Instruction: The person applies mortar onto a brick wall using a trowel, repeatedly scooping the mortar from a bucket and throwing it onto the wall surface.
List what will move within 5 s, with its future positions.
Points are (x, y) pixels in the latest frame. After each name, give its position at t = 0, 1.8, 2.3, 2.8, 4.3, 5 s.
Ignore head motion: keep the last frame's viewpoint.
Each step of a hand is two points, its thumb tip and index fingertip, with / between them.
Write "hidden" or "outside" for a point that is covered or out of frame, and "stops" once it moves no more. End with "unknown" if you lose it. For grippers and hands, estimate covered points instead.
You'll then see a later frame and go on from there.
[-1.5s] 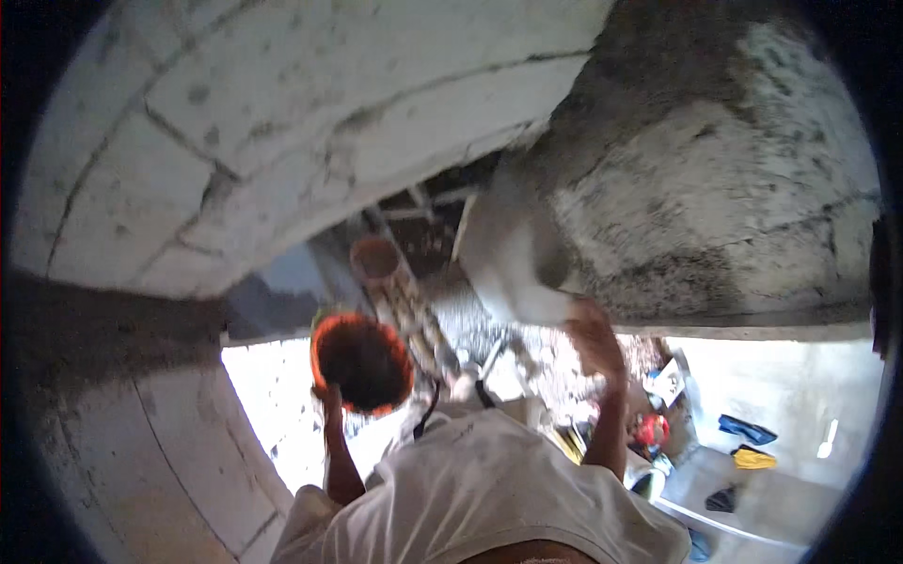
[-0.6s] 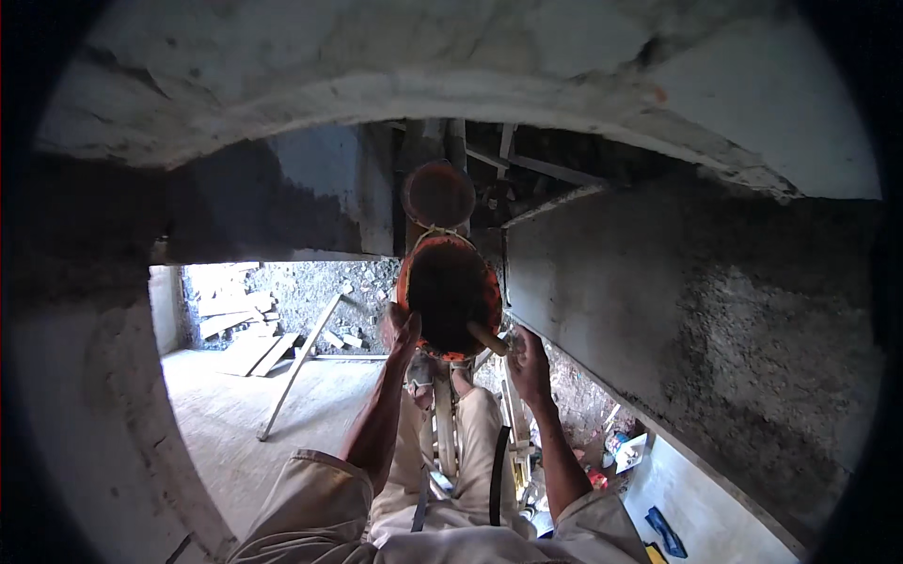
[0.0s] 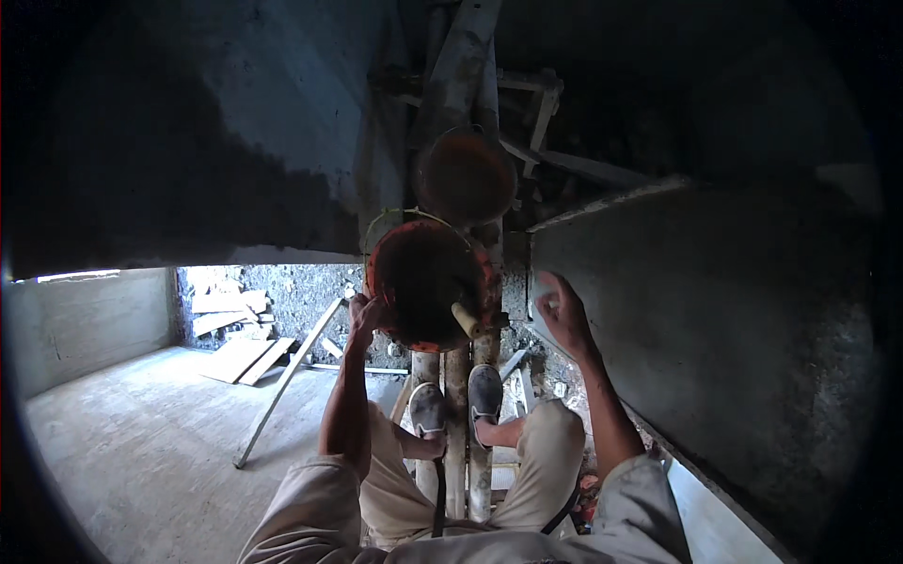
orange mortar bucket with yellow handle: (430, 285) (420, 288) (420, 288) (420, 288) (423, 292) (458, 328)
trowel with wooden handle: (456, 306) (452, 315) (447, 270) (447, 256) (453, 290) (506, 312)
right hand: (543, 298)/(547, 271) (452, 306)/(450, 280) (447, 249)/(460, 235) (459, 234)/(466, 232) (462, 316)/(465, 291) (518, 316)/(515, 305)

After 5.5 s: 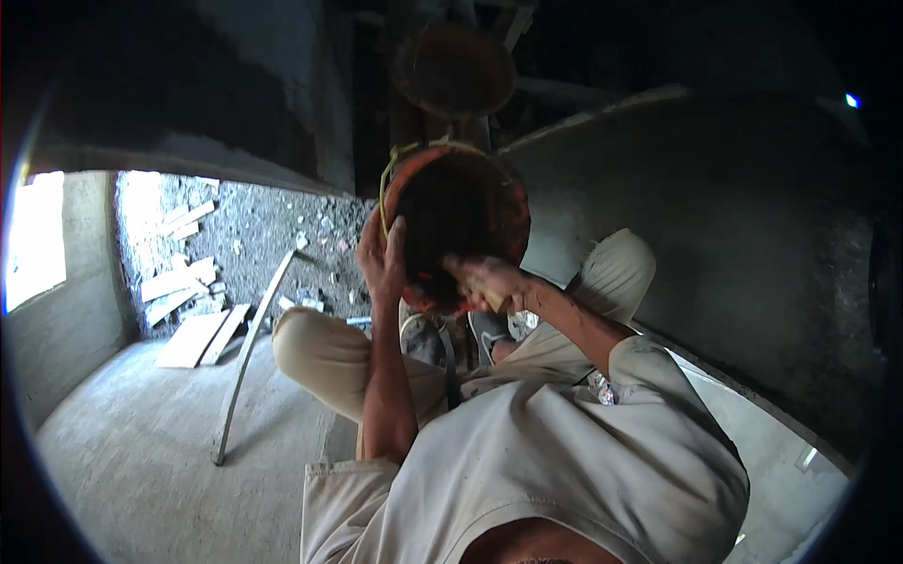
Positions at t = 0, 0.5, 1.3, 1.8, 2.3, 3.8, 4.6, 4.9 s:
orange mortar bucket with yellow handle: (454, 227) (476, 223) (462, 224) (456, 236) (457, 225) (463, 220) (463, 222) (470, 224)
trowel with wooden handle: (450, 261) (506, 241) (495, 226) (469, 273) (497, 227) (462, 242) (472, 252) (487, 205)
left hand: (400, 218)/(388, 200) (415, 208)/(405, 197) (409, 207)/(393, 195) (396, 221)/(386, 208) (406, 208)/(388, 195) (402, 212)/(388, 196) (416, 207)/(401, 193) (414, 205)/(402, 192)
right hand: (455, 265)/(452, 272) (522, 259)/(515, 241) (524, 240)/(502, 218) (481, 292)/(478, 280) (515, 250)/(512, 231) (467, 256)/(457, 254) (496, 251)/(483, 233) (509, 240)/(493, 215)

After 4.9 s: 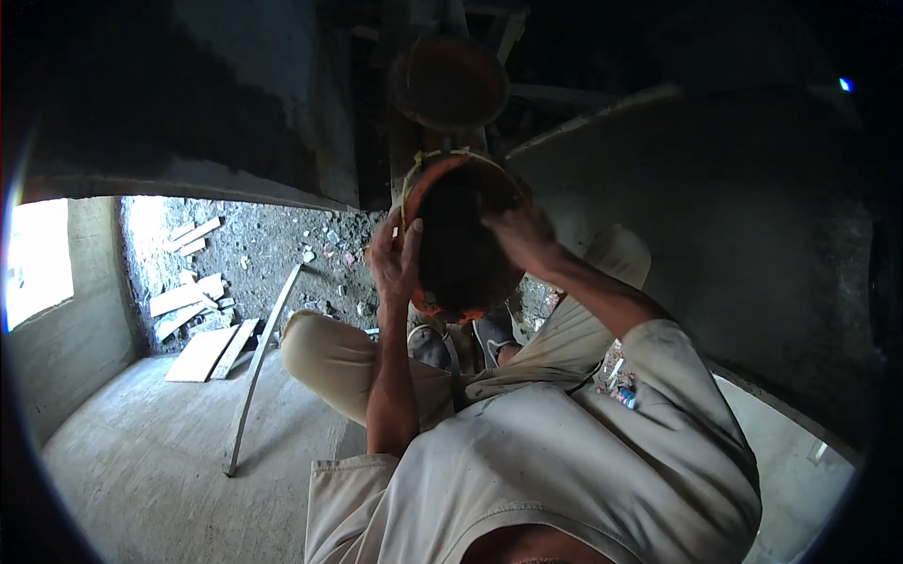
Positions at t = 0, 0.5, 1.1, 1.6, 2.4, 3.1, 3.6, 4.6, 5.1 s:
orange mortar bucket with yellow handle: (466, 235) (473, 239) (461, 239) (477, 241) (474, 234) (443, 221) (459, 214) (450, 223) (464, 229)
trowel with wooden handle: (483, 216) (504, 217) (487, 261) (498, 234) (490, 251) (489, 232) (494, 223) (495, 226) (493, 265)
left hand: (412, 220)/(400, 208) (426, 227)/(410, 212) (412, 227)/(397, 212) (426, 227)/(411, 213) (421, 220)/(408, 205) (374, 211)/(366, 199) (382, 218)/(369, 204) (392, 208)/(381, 195) (411, 205)/(398, 191)
right hand: (506, 249)/(489, 225) (518, 230)/(506, 203) (491, 282)/(485, 271) (513, 270)/(502, 255) (503, 282)/(497, 259) (499, 266)/(491, 233) (478, 77)/(472, 80) (505, 240)/(502, 217) (511, 270)/(493, 248)

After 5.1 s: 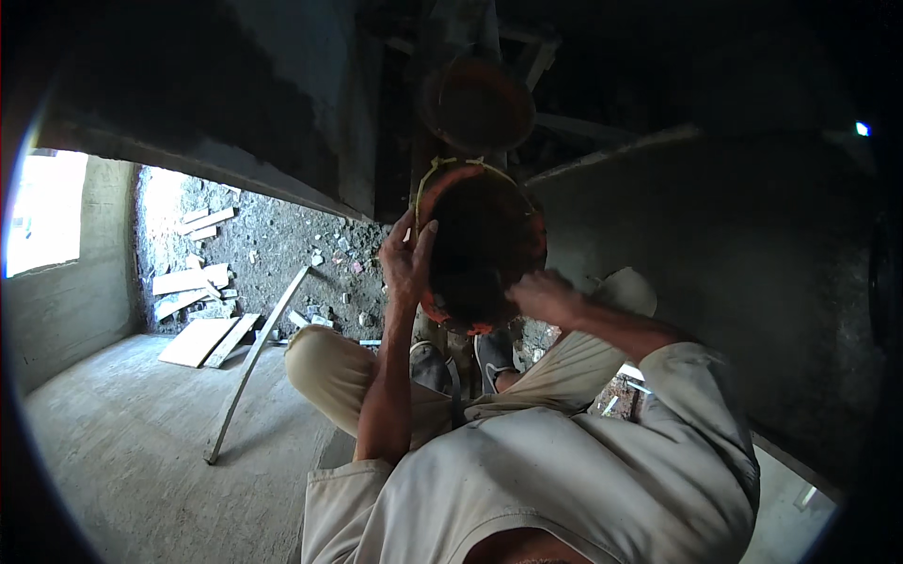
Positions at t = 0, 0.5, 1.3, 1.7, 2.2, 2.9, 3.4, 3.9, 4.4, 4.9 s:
trowel with wooden handle: (504, 288) (478, 303) (488, 293) (482, 300) (503, 253) (503, 247) (473, 262) (522, 252) (494, 272) (505, 281)
left hand: (430, 218)/(418, 203) (429, 224)/(419, 211) (434, 222)/(424, 206) (436, 220)/(424, 205) (437, 217)/(428, 201) (435, 216)/(424, 198) (439, 214)/(434, 197) (448, 219)/(440, 201) (436, 215)/(430, 198) (438, 217)/(432, 200)
right hand: (520, 295)/(505, 271) (475, 307)/(469, 309) (502, 294)/(501, 280) (494, 315)/(492, 304) (503, 290)/(502, 292) (500, 272)/(501, 264) (485, 281)/(483, 273) (527, 275)/(526, 262) (492, 281)/(488, 283) (508, 296)/(502, 280)

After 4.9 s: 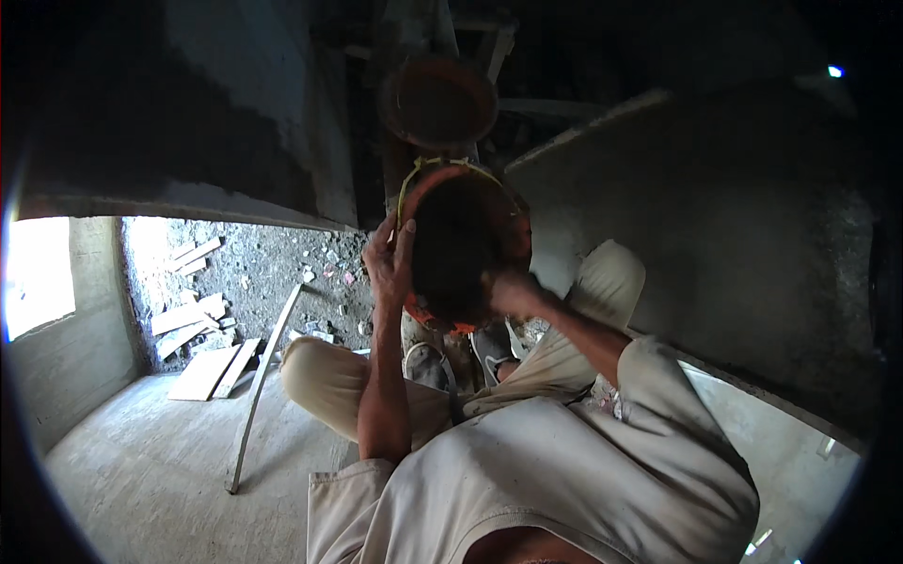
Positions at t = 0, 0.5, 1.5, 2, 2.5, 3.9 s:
orange mortar bucket with yellow handle: (464, 247) (454, 246) (413, 225) (389, 219) (396, 222) hidden
trowel with wooden handle: (485, 275) (471, 266) (494, 232) (467, 226) (572, 164) (707, 530)
left hand: (405, 223)/(398, 207) (396, 223)/(390, 207) (384, 251)/(373, 243) (347, 233)/(352, 236) (357, 239)/(358, 241) unknown
right hand: (491, 288)/(483, 274) (483, 296)/(479, 292) (495, 277)/(503, 255) (467, 278)/(463, 261) (569, 235)/(561, 208) (724, 526)/(723, 502)

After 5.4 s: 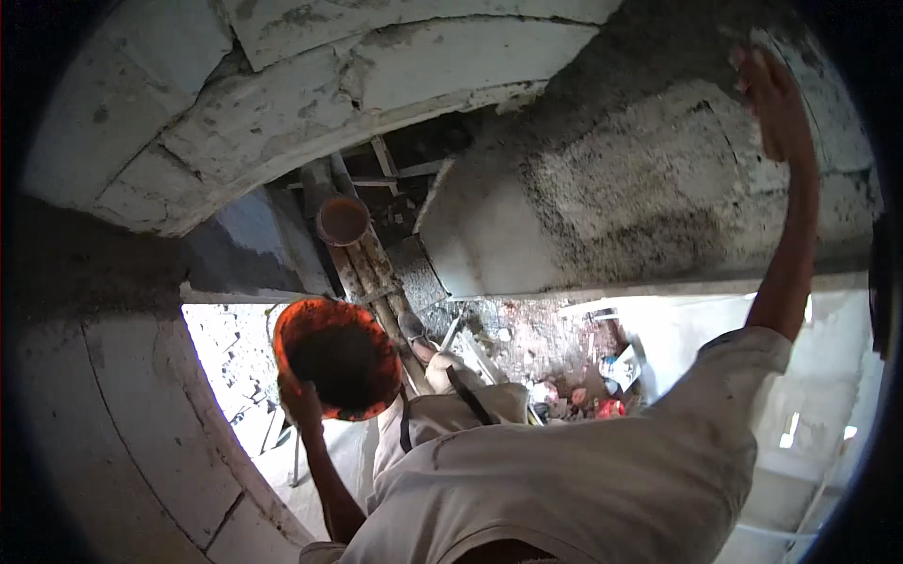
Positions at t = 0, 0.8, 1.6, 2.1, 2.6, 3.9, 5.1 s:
orange mortar bucket with yellow handle: (337, 358) (380, 333) (324, 351) (345, 338) (391, 310) (321, 339) (362, 321)
trowel with wooden handle: (731, 39) (416, 351) (414, 250) (747, 68) (436, 303) (767, 63) (405, 286)
left hand: (310, 380)/(293, 368) (345, 338)/(332, 300) (293, 374)/(278, 356) (311, 350)/(295, 336) (355, 315)/(342, 277) (289, 358)/(274, 342) (323, 324)/(312, 300)
right hand: (736, 70)/(729, 66) (432, 362)/(432, 347) (562, 283)/(534, 216) (765, 108)/(767, 102) (460, 305)/(459, 295) (790, 98)/(786, 89) (457, 308)/(452, 293)

